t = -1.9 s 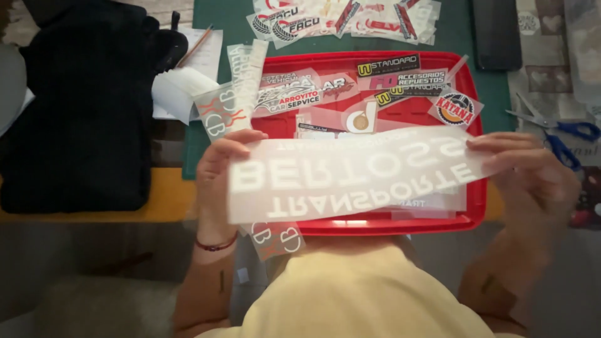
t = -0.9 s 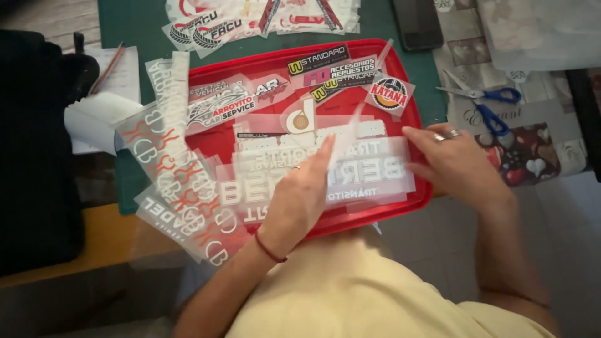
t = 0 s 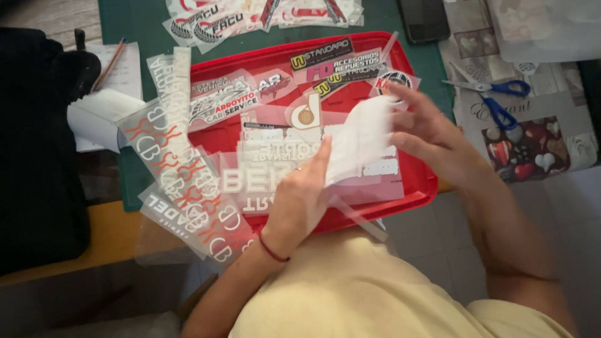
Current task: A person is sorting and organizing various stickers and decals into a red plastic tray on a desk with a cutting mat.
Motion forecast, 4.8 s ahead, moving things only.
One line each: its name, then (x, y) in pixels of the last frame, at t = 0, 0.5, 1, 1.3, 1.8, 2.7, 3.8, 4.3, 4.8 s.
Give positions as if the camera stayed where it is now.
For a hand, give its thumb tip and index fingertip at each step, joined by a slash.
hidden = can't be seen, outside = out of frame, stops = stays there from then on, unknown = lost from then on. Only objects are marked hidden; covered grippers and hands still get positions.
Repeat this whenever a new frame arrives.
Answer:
large Transporte Bertossi decal sheets: (305, 169) (300, 154) (285, 135) (272, 128) (230, 139) (148, 160) (147, 163) stops
sheet of purple Martina Taborda name decals: (362, 169) (362, 169) (362, 169) (362, 169) (321, 159) (371, 180) (384, 174) (414, 142) (437, 119)
thin clear scrap strip: (360, 219) (346, 232) (451, 90) (484, 48) hidden hidden hidden hidden hidden
left hand: (324, 189)/(326, 139) (303, 155)/(302, 130) (289, 157)/(286, 133) (281, 161)/(291, 157) (251, 170)/(239, 160) (194, 195)/(167, 177) (197, 198)/(170, 181) (202, 203)/(168, 179) (195, 201)/(172, 184)
right hand: (397, 138)/(384, 89) (358, 221)/(352, 212) (459, 100)/(463, 116) (480, 65)/(521, 29) (373, 199)/(369, 144) (438, 175)/(423, 135) (453, 159)/(438, 131) unknown

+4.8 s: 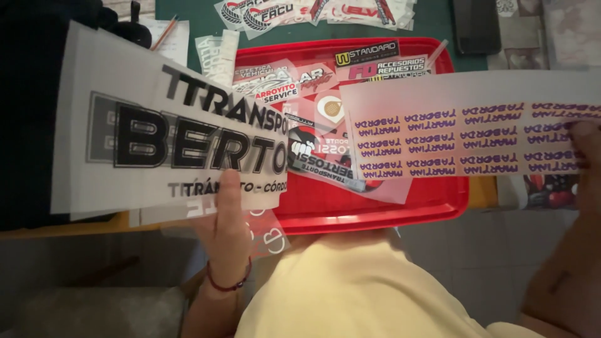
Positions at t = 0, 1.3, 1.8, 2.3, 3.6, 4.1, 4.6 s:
large Transporte Bertossi decal sheets: (193, 139) (328, 161) (286, 168) hidden hidden hidden hidden
sheet of purple Martina Taborda name decals: (474, 131) (399, 165) (344, 148) (155, 165) (130, 179) (131, 180) (133, 183)
sheet with two round fist logos: (329, 150) (329, 150) (329, 150) (346, 154) hidden hidden (441, 138)
left hand: (232, 179)/(212, 160) (348, 186)/(356, 144) (315, 178)/(307, 142) (204, 212)/(172, 217) (173, 210)/(115, 215) (178, 211)/(124, 216) (174, 214)/(113, 224)
right hand: (570, 125)/(569, 127) (430, 164)/(416, 114) (409, 156)/(410, 98) (396, 172)/(410, 135) unknown

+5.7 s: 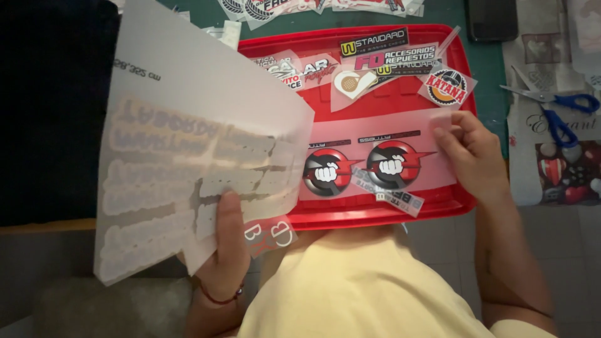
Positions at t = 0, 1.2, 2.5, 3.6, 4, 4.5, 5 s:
sheet of purple Martina Taborda name decals: (197, 150) (373, 173) (391, 174) (363, 186) stops
sheet with two round fist logos: (371, 160) (385, 119) hidden hidden hidden hidden hidden
orange and white CB decal sheets: (221, 152) (221, 152) (221, 152) (221, 152) (221, 152) (223, 166) (221, 161)
left hand: (229, 198)/(204, 183) (410, 233)/(401, 159) (385, 190)/(373, 144) (315, 210)/(311, 167) (203, 153)/(161, 132) (201, 155)/(192, 148) (188, 155)/(190, 155)
right hand: (438, 131)/(439, 126) (428, 190)/(401, 157) (450, 131)/(469, 101) (397, 185)/(399, 143) stops

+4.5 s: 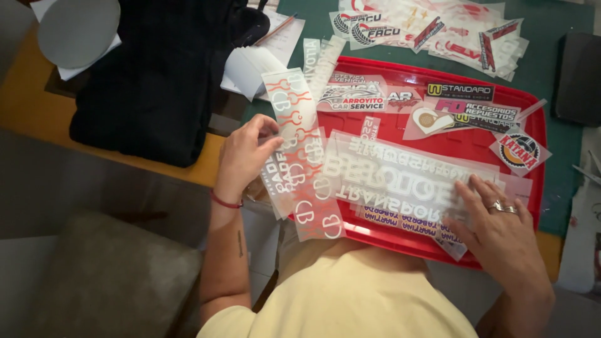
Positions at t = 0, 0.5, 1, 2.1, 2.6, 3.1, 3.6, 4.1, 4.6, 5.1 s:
orange and white CB decal sheets: (302, 155) (303, 150) (305, 152) (401, 188) (470, 209) (475, 218) (420, 197) (437, 202) stops
white Padel decals: (277, 177) (277, 177) (277, 177) (277, 177) (277, 177) (277, 177) (277, 177) (279, 178) (277, 177) (265, 179)
left hand: (281, 140)/(275, 132) (271, 137)/(270, 137) (280, 135)/(274, 137) (381, 236)/(383, 207) (415, 205)/(436, 195) (401, 195)/(402, 190) (363, 162)/(365, 141) (267, 157)/(261, 131) (257, 155)/(258, 152) (247, 153)/(257, 147)
right hand: (447, 222)/(458, 186) (446, 222)/(456, 185) (446, 223)/(455, 186) (451, 240)/(467, 197) (523, 240)/(535, 231) (582, 237)/(575, 234) (506, 198)/(518, 221) (535, 197)/(534, 209) (544, 192)/(555, 173) (502, 185)/(547, 161)

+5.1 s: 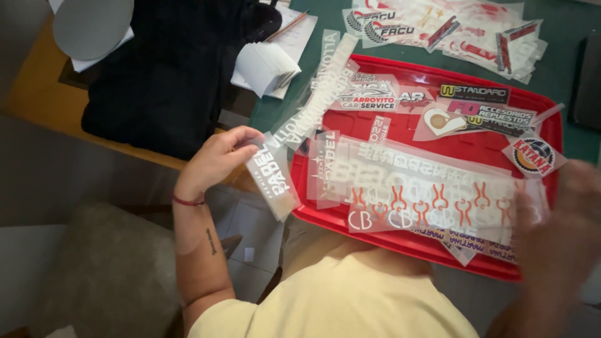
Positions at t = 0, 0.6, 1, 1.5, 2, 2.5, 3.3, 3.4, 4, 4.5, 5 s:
white Padel decals: (273, 175) (273, 171) (333, 142) (451, 171) (529, 178) (499, 192) (491, 187) stops
left hand: (256, 147)/(267, 142) (260, 152)/(270, 133) (299, 129)/(303, 107) (370, 165)/(378, 133) (384, 223)/(396, 174) (380, 226)/(403, 178) (380, 207)/(395, 181) (377, 212)/(393, 181) (303, 175)/(294, 177) (305, 177)/(307, 170) (308, 181)/(305, 177)
right hand: (513, 190)/(563, 166) (313, 152)/(307, 117) (369, 143)/(351, 133) (467, 193)/(462, 188) (553, 196)/(541, 206) (520, 196)/(532, 187) (472, 256)/(476, 253) (481, 253)/(488, 254) (467, 218)/(486, 195) (334, 171)/(323, 137) (334, 160)/(326, 138)

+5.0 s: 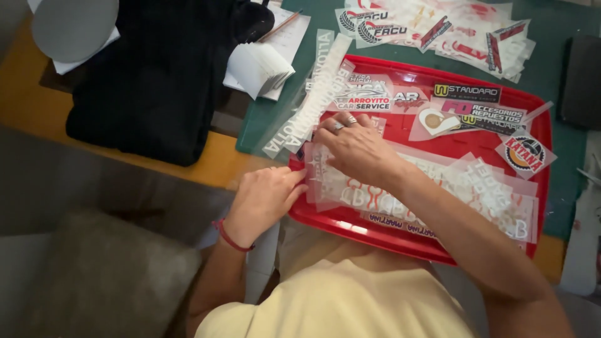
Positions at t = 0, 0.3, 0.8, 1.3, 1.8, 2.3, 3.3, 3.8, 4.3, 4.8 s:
narrow white Padel decal: (317, 169) (317, 169) (328, 163) (414, 176) (408, 183) stops
small white Transporte Bertossi decal: (377, 128) (377, 128) (377, 128) (377, 128) (379, 140) (420, 179) (425, 169) stops
long white lettering strips: (313, 94) (313, 94) (313, 94) (313, 94) (313, 94) (313, 94) (316, 71) (388, 121) (440, 236) (424, 203)
left hand: (305, 186)/(302, 182) (307, 186)/(303, 184) (284, 163)/(285, 172) (364, 203)/(378, 174) (365, 216)/(380, 192) (351, 189)/(364, 173) (306, 98)/(296, 85) (362, 132)/(348, 121) (423, 237)/(435, 209) (391, 207)/(407, 183)
right hand: (330, 164)/(322, 143) (330, 159)/(319, 143) (351, 138)/(344, 132) (401, 145)/(398, 129) (376, 134)/(376, 122) (424, 166)/(419, 153) (495, 208)/(500, 179) (521, 214)/(535, 189) (431, 268)/(422, 215) (442, 226)/(437, 198)

